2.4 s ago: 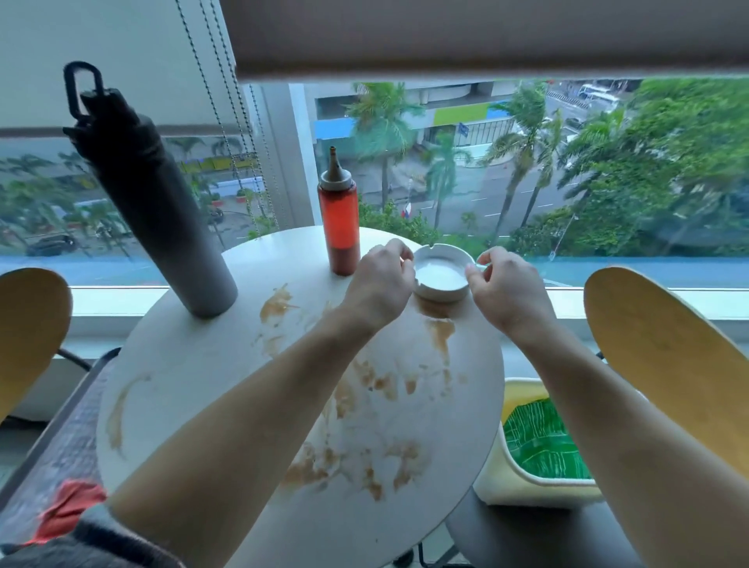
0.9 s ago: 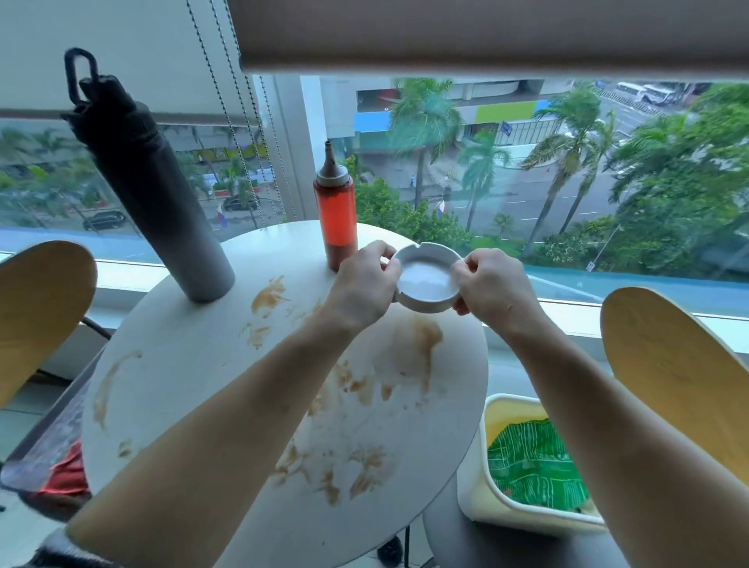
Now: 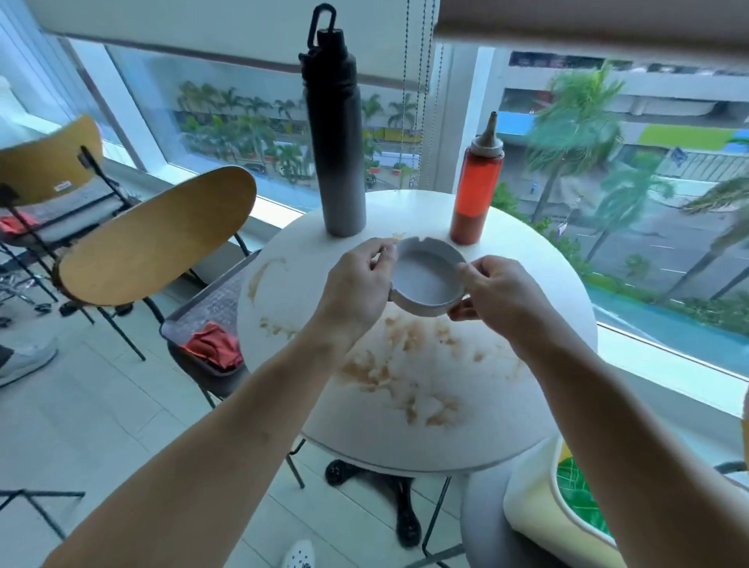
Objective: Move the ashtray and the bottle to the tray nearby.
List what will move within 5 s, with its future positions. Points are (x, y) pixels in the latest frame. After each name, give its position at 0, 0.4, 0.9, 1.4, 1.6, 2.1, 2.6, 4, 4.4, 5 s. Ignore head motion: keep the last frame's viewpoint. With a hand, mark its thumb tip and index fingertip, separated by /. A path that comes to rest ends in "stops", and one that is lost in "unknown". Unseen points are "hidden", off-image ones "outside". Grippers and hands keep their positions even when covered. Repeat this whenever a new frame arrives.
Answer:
white round ashtray: (427, 276) (340, 266) (239, 260) (222, 244) (218, 238) (192, 209) (211, 232) (258, 288) stops
left hand: (389, 241)/(402, 241) (307, 234)/(327, 232) (215, 228)/(243, 232) (199, 214)/(222, 218) (196, 209)/(219, 212) (183, 188)/(200, 192) (205, 217)/(218, 220) (250, 278)/(259, 279) (250, 277)/(259, 280) (252, 235)/(259, 241)
right hand: (460, 263)/(459, 286) (379, 251)/(379, 274) (284, 249)/(286, 269) (262, 236)/(255, 255) (259, 230)/(252, 248) (228, 206)/(217, 222) (237, 229)/(231, 247) (275, 288)/(273, 288) (274, 288)/(274, 289) (259, 237)/(269, 241)

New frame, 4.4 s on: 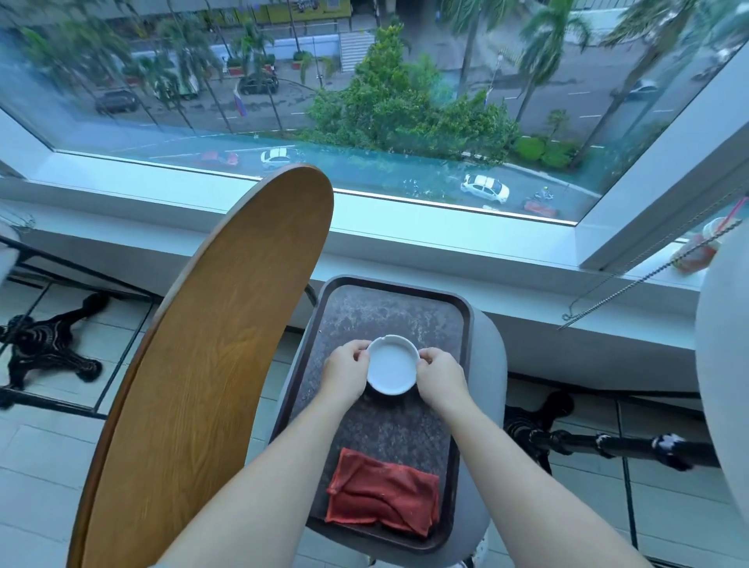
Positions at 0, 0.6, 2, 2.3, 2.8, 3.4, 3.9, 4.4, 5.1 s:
left hand: (363, 349)/(373, 344) (401, 310)/(404, 309) outside outside outside outside outside outside outside
right hand: (425, 362)/(414, 357) (473, 338)/(472, 327) outside outside outside outside outside outside outside

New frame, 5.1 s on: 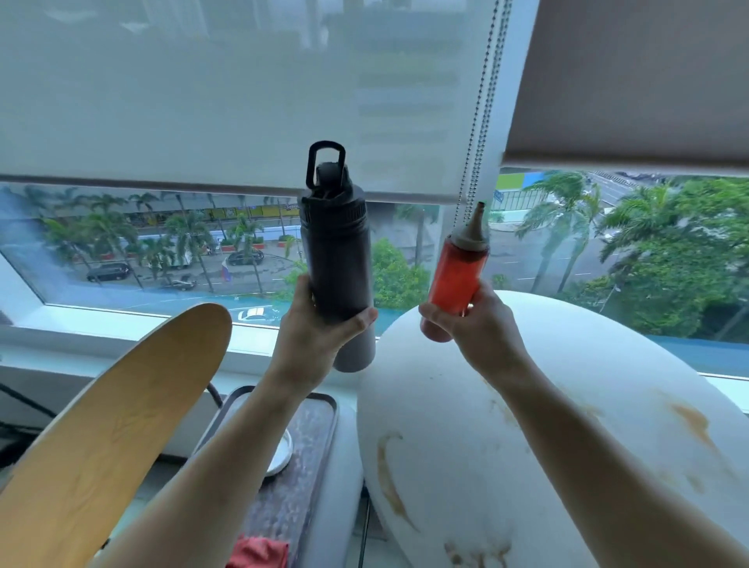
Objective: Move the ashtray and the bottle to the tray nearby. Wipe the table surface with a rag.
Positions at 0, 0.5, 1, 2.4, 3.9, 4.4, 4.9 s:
black and grey water bottle: (339, 265) (237, 289) (208, 338) (234, 368) (234, 383) stops
red sauce squeeze bottle: (456, 279) (336, 295) (284, 350) (303, 399) (298, 408) stops
red rag: (259, 554) (259, 554) (259, 554) (259, 554) (259, 554) (259, 554) outside
left hand: (375, 314)/(338, 280) (266, 337)/(239, 309) (229, 378)/(204, 346) (258, 392)/(235, 369) (253, 402)/(229, 387) (237, 446)/(228, 439) (216, 531)/(219, 524)
right hand: (423, 306)/(447, 290) (304, 322)/(332, 305) (258, 373)/(287, 353) (286, 418)/(305, 397) (287, 432)/(313, 415) (271, 463)/(282, 460) (246, 552)/(258, 534)

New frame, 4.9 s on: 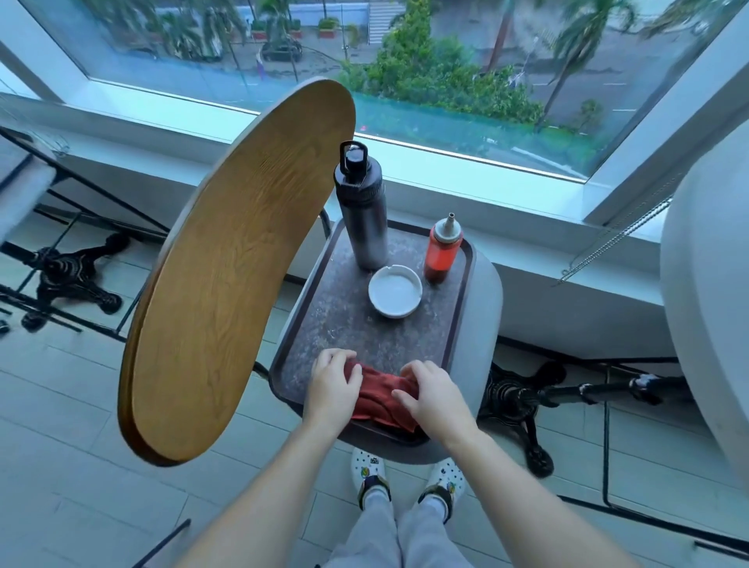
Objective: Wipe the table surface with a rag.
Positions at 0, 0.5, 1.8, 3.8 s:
red rag: (379, 396) (375, 406) (695, 478) outside
left hand: (357, 365)/(356, 356) (362, 395)/(352, 377) (677, 415)/(707, 356) outside
right hand: (393, 390)/(401, 375) (390, 412)/(397, 396) outside outside

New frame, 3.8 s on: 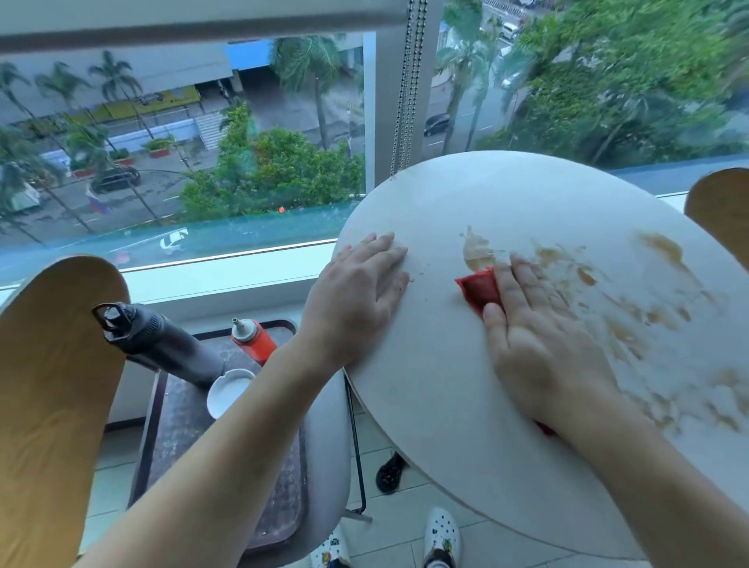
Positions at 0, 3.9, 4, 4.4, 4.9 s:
red rag: (482, 293) (659, 358) (648, 349) (587, 316) (614, 395)
right hand: (411, 316)/(411, 264) (676, 369)/(658, 305) (674, 363)/(656, 302) (608, 325)/(595, 271) (638, 408)/(607, 335)

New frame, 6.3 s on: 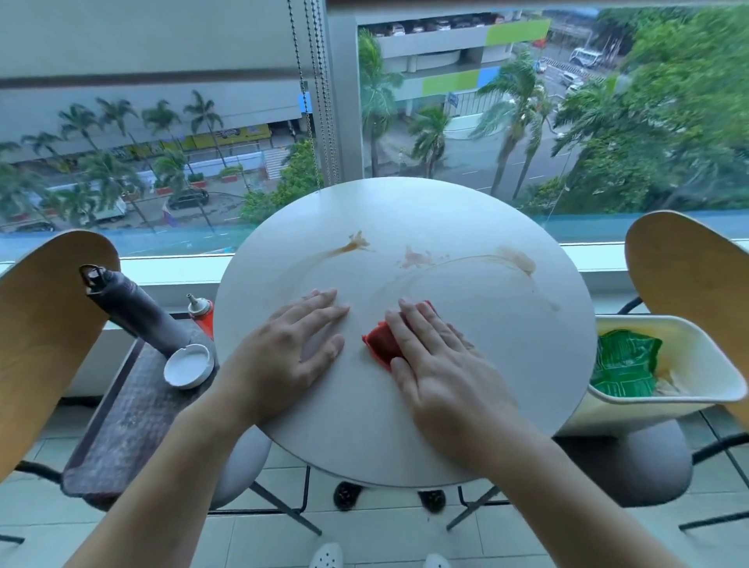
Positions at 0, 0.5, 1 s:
red rag: (384, 341) (451, 300) (373, 288)
right hand: (395, 350)/(393, 297) (461, 308)/(463, 267) (380, 293)/(388, 254)

